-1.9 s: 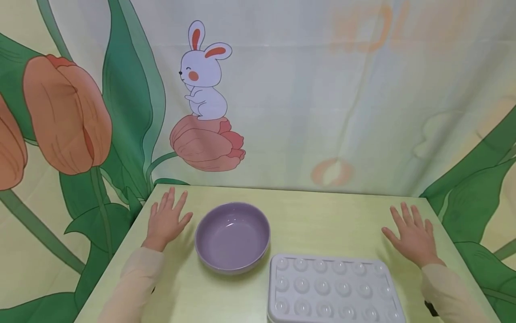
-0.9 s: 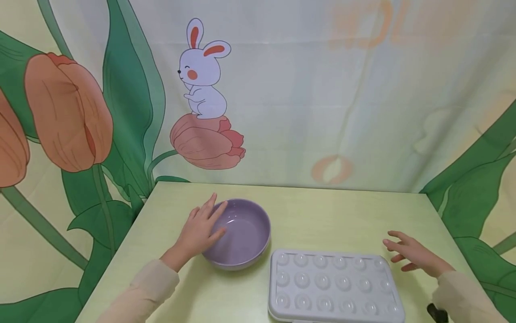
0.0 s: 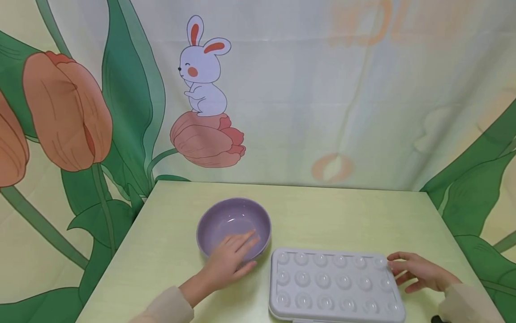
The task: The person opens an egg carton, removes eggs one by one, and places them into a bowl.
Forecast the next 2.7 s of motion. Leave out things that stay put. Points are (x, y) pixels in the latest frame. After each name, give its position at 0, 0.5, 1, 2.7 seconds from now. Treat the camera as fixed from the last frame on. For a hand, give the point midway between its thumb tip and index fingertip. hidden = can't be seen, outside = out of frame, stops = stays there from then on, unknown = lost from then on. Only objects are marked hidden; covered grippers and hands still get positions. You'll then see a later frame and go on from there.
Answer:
left hand: (252, 240) (269, 272) (285, 306) unknown

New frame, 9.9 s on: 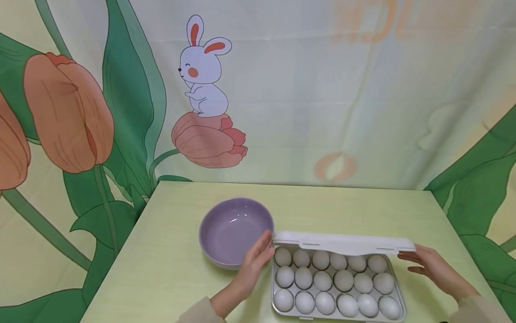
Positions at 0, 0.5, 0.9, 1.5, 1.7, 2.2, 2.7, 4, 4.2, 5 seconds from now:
white plastic egg carton lid: (343, 243) (339, 224) (334, 218) (329, 216) (329, 216) (328, 218) (327, 220) stops
left hand: (264, 231) (268, 208) (271, 196) (274, 192) (277, 194) (278, 204) (281, 211) (279, 246) stops
right hand: (383, 236) (377, 222) (372, 217) (367, 216) (365, 217) (365, 218) (365, 221) (372, 258) stops

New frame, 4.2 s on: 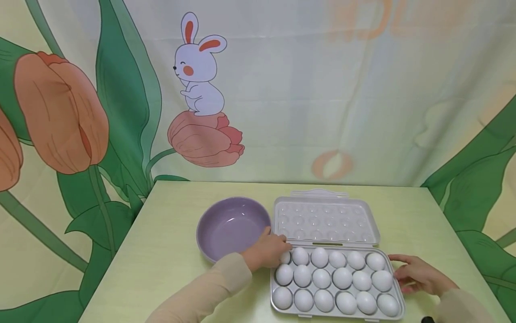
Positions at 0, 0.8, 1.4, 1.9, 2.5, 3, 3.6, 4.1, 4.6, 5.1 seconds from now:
white egg: (284, 257) (284, 256) (285, 251) (256, 223) (254, 234) (254, 236) (252, 238) stops
left hand: (276, 245) (276, 245) (276, 241) (252, 218) (251, 227) (250, 229) (245, 229) (248, 226) (268, 227) (281, 250)

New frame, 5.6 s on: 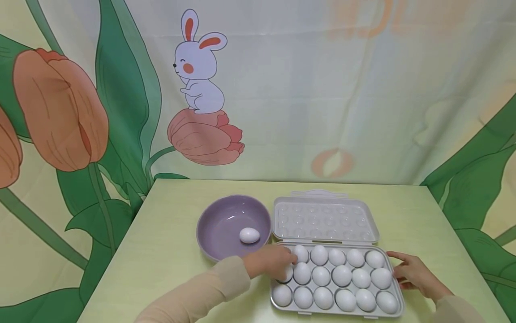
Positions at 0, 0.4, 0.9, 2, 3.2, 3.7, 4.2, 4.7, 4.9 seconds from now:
white egg: (285, 272) (285, 272) (287, 266) (254, 226) (231, 236) stops
left hand: (279, 258) (278, 260) (279, 256) (252, 221) (232, 226) stops

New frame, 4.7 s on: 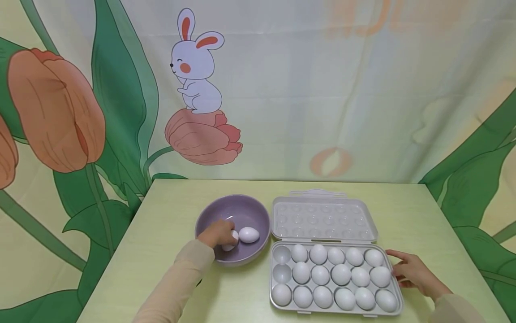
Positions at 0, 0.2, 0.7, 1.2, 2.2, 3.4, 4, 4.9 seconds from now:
white egg: (281, 294) (281, 294) (281, 294) (281, 294) (283, 294) (281, 264) (250, 239) (239, 247)
left hand: (231, 230) (231, 227) (249, 224) (271, 253) (276, 280) (274, 253) (248, 231) (237, 237)

